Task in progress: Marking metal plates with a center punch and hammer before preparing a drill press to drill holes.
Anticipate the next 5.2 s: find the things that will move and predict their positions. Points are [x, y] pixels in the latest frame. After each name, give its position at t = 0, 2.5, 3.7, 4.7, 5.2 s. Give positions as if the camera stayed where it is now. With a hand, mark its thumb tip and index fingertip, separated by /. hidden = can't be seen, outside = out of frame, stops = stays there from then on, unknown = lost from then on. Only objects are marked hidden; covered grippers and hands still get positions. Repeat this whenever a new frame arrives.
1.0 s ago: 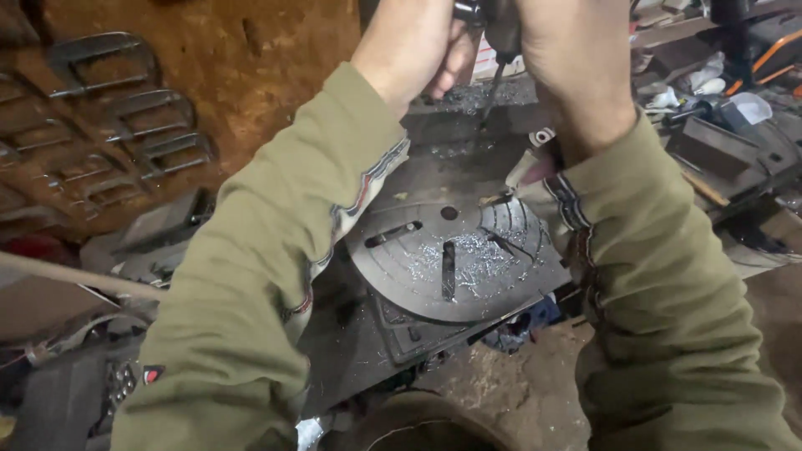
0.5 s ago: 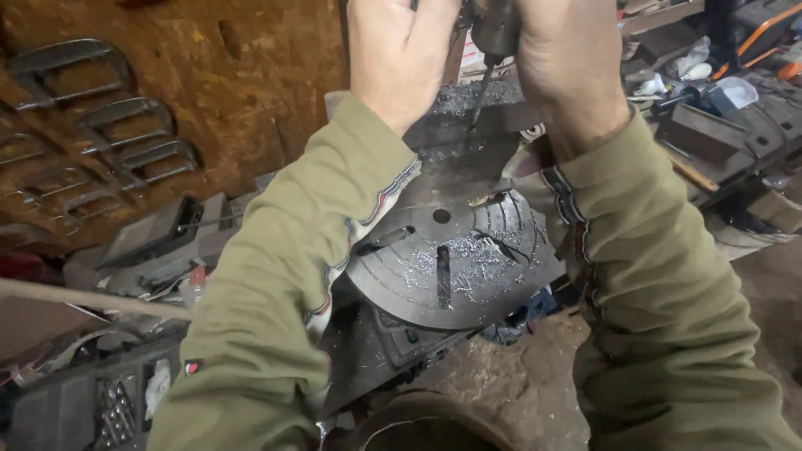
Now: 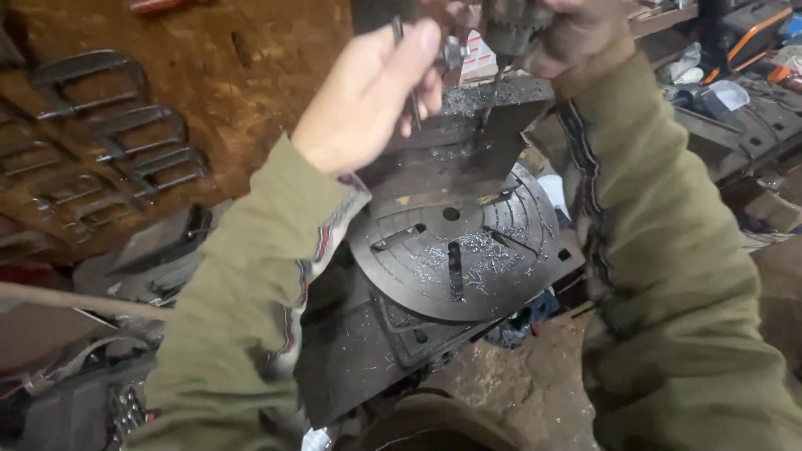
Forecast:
T-handle chuck key: [424, 60] [367, 368] [360, 353] stops
long dark block with metal shavings: [466, 113] [466, 113] [456, 164] [439, 150] [438, 167]
stained rectangular metal plate: hidden hidden [575, 169] [650, 149] [628, 242]
left hand: [424, 30]/[430, 78] [377, 366]/[364, 378] [417, 243]/[403, 191] [355, 164]/[352, 161] [368, 203]/[348, 168]

